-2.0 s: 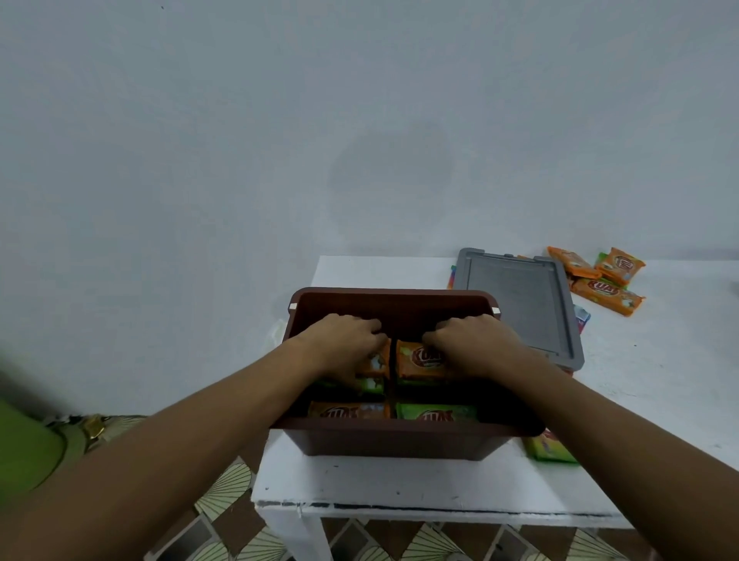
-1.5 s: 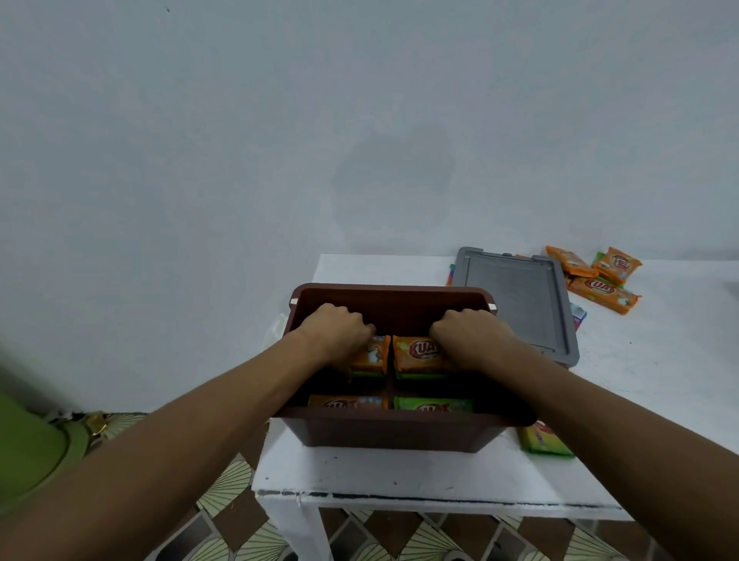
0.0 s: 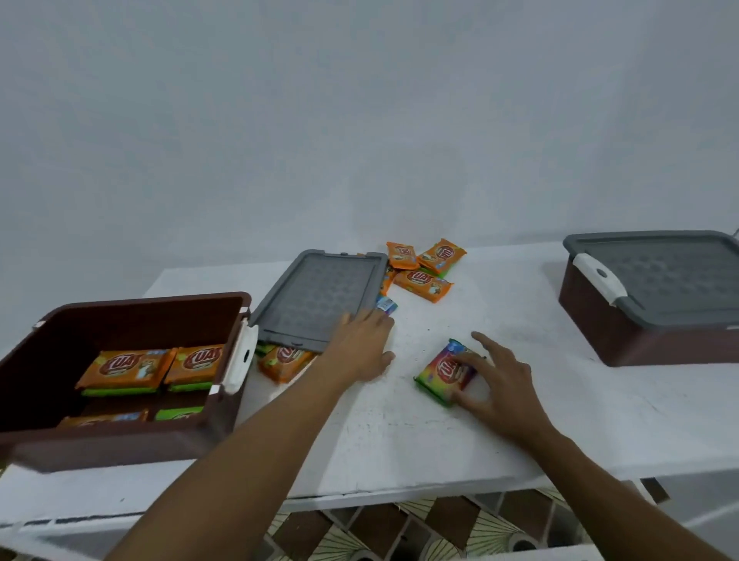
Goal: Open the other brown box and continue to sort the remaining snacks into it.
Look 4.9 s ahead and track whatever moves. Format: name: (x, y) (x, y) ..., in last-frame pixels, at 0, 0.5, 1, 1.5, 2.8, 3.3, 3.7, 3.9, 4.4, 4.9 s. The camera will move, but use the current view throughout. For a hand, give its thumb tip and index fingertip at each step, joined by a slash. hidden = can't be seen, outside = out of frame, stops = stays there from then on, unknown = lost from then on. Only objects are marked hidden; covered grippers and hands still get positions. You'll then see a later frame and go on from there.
rainbow snack packet: (380, 308) (400, 326) (416, 326) (394, 304) (135, 416) (140, 414) (142, 414) (146, 414) (148, 408) (155, 404)
rainbow snack packet: (448, 370) (469, 358) (474, 362) (453, 349) (199, 411) stops
left hand: (394, 350)/(389, 316) (417, 351)/(420, 326) (416, 326)/(417, 308) (382, 305)/(396, 272) (99, 411)/(122, 403) (114, 408)/(129, 404) (116, 400)/(136, 396) (115, 403)/(139, 399) (112, 404)/(132, 399) (119, 389)/(123, 391)
right hand: (448, 391)/(452, 356) (456, 376)/(482, 346) (454, 376)/(486, 341) (426, 367)/(462, 332) (178, 406)/(180, 395) (173, 409)/(173, 394) (174, 411)/(161, 393) (180, 410)/(147, 392) (170, 406)/(148, 402) (172, 400)/(171, 388)

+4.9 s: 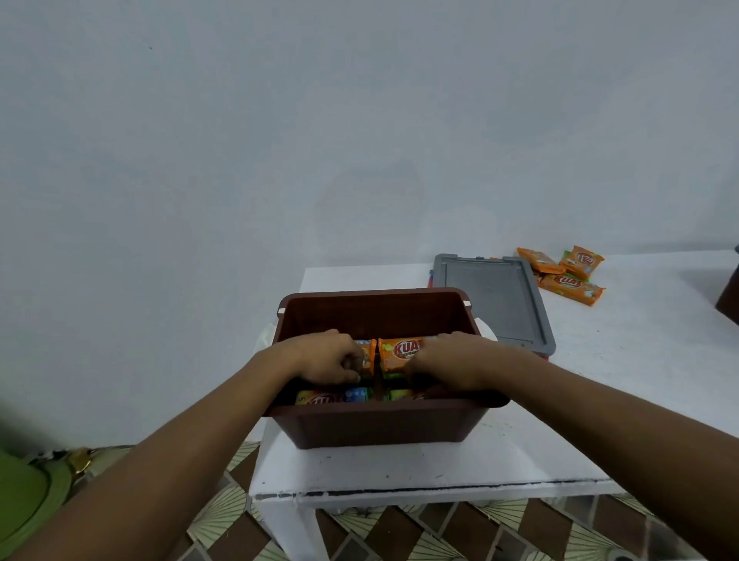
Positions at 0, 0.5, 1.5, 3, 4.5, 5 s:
orange snack packet: (539, 260) (539, 260) (539, 260) (587, 287) (505, 271) (361, 319)
orange snack packet: (572, 288) (572, 288) (572, 288) (633, 346) (572, 306) (420, 324)
orange snack packet: (582, 261) (582, 261) (582, 261) (604, 297) (585, 303) (585, 303)
left hand: (358, 374)/(356, 377) (468, 307)/(466, 309) (603, 318)/(589, 285) (629, 312)/(623, 291) (535, 296)/(513, 260) (373, 343)/(373, 302)
right hand: (419, 386)/(404, 375) (571, 352)/(562, 350) (674, 350)/(666, 334) (663, 356)/(657, 340) (584, 328)/(579, 296) (418, 337)/(409, 311)

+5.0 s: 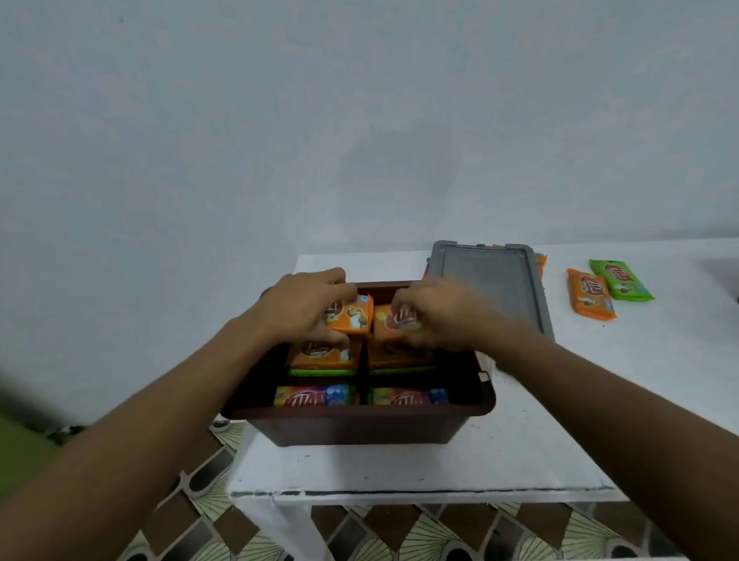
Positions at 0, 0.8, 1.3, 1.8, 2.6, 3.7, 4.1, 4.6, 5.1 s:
gray plastic lid: (490, 289) (490, 289) (528, 303) (594, 361) (679, 382) (684, 377) stops
orange snack packet: (342, 315) (323, 348) stops
orange snack packet: (404, 320) (399, 343) stops
rainbow snack packet: (520, 363) (520, 363) (520, 363) (520, 363) (533, 354) (604, 310) (608, 308) (530, 284) (410, 330)
orange snack packet: (484, 350) (484, 350) (484, 350) (484, 350) hidden (530, 340) (552, 307) (437, 275) (329, 335)
left hand: (351, 341)/(354, 297) (347, 358)/(341, 342) (434, 307)/(423, 300) (542, 300)/(528, 293) (561, 361)/(528, 334) (530, 359)/(519, 308) (550, 334)/(539, 281) (447, 301)/(441, 251) (328, 357)/(343, 307)
right hand: (400, 335)/(392, 306) (432, 292)/(431, 300) (554, 362)/(557, 337) (667, 363)/(685, 367) (660, 352)/(664, 343) (611, 310)/(616, 300) (610, 312)/(608, 295) (508, 298)/(514, 269) (401, 348)/(392, 303)

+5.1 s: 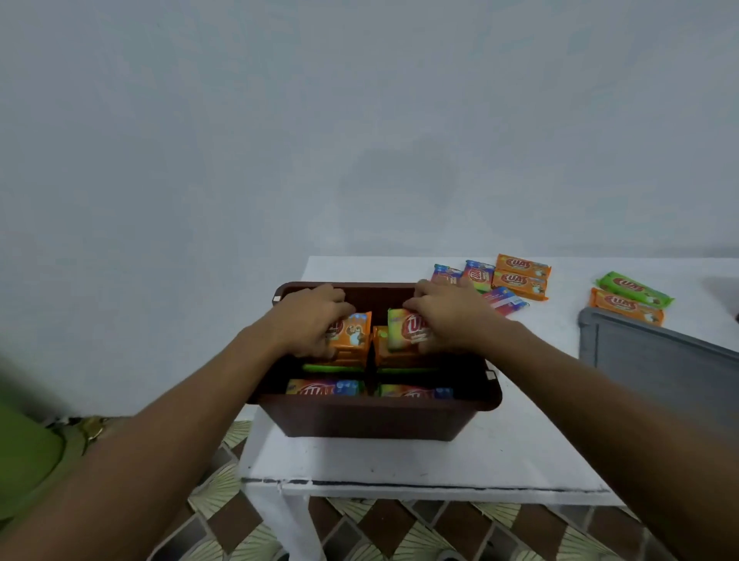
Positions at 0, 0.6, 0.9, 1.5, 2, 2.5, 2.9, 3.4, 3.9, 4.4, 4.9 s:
orange snack packet: (627, 308) (627, 308) (627, 308) (627, 308) (627, 308) (627, 308) (627, 308) (611, 308) (582, 259) (448, 263) (337, 337)
green snack packet: (634, 290) (634, 290) (634, 290) (634, 290) (634, 290) (634, 290) (635, 289) (641, 288) (646, 274) (533, 265) (409, 338)
rainbow snack packet: (420, 330) (413, 344) (407, 386) (409, 390) (419, 392) stops
orange snack packet: (342, 331) (334, 359) (326, 384) stops
left hand: (340, 352)/(355, 305) (335, 383)/(355, 332) (340, 392)/(351, 368) (336, 391)/(345, 379) (400, 331)/(394, 329) (569, 303)/(560, 298) (618, 313)/(605, 298) (616, 317)/(601, 293) (608, 262)/(582, 263) (462, 282)/(451, 254) (337, 356)/(341, 328)
right hand: (411, 347)/(403, 304) (414, 363)/(407, 316) (416, 390)/(393, 367) (418, 385)/(396, 373) (477, 321)/(462, 322) (654, 320)/(639, 317) (665, 298)/(666, 285) (659, 296)/(660, 285) (654, 273)/(647, 267) (529, 279)/(525, 258) (415, 339)/(401, 314)

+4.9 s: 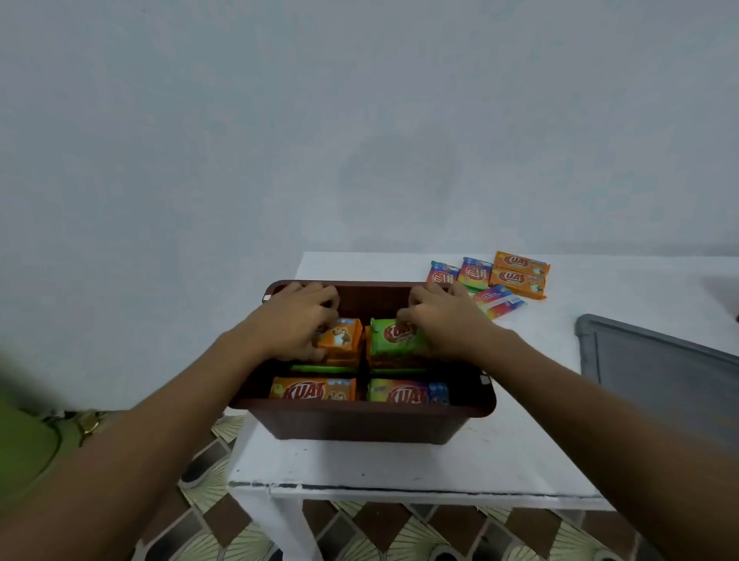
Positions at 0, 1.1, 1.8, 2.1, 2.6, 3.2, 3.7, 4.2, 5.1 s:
orange snack packet: (517, 282) (517, 282) (517, 282) (519, 285) (530, 281) (528, 244) (396, 295) (313, 375) (316, 390)
orange snack packet: (522, 265) (522, 265) (522, 265) (522, 265) (583, 273) (588, 260) (495, 281) (405, 382) (411, 390)
left hand: (329, 356)/(333, 328) (411, 292)/(404, 281) (528, 292)/(524, 266) (532, 296)/(531, 264) (544, 295)/(534, 268) (552, 253)/(532, 238) (416, 269)/(412, 282) (331, 363)/(332, 369) (330, 351)/(329, 321)
right hand: (408, 340)/(395, 313) (489, 290)/(490, 296) (598, 279)/(578, 265) (584, 278)/(552, 252) (591, 289)/(600, 268) (587, 266)/(591, 258) (499, 266)/(492, 268) (402, 374)/(391, 368) (411, 344)/(406, 328)

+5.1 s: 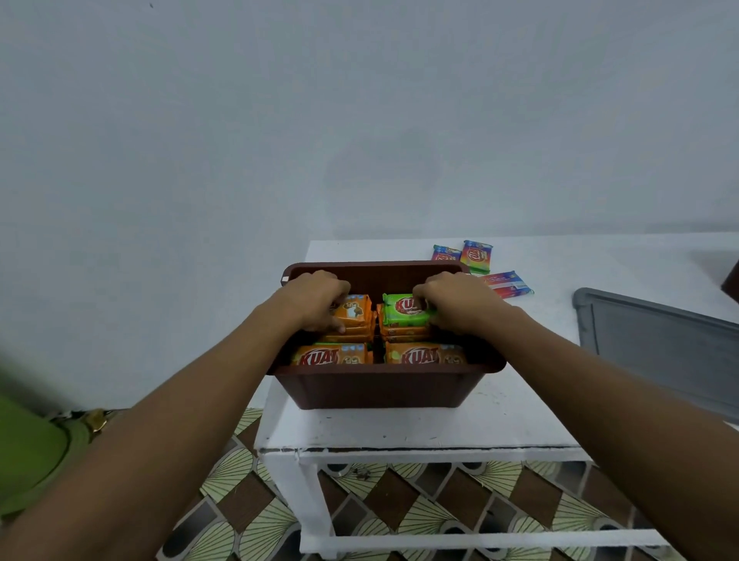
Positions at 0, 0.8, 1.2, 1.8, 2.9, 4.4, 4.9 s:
rainbow snack packet: (463, 293) (463, 293) (463, 293) (460, 292) (427, 225) (345, 304) (341, 307)
rainbow snack packet: (503, 285) (503, 285) (493, 290) (510, 288) (510, 258) (416, 300) (417, 300)
left hand: (347, 327)/(344, 300) (436, 251)/(428, 249) (466, 260)/(463, 252) (483, 293)/(470, 275) (428, 195)/(438, 188) (352, 322)/(373, 279) (348, 325)/(368, 289)
right hand: (423, 318)/(418, 303) (499, 260)/(490, 260) (509, 296)/(494, 278) (521, 294)/(523, 275) (503, 263)/(504, 250) (410, 321)/(402, 287) (413, 321)/(407, 285)

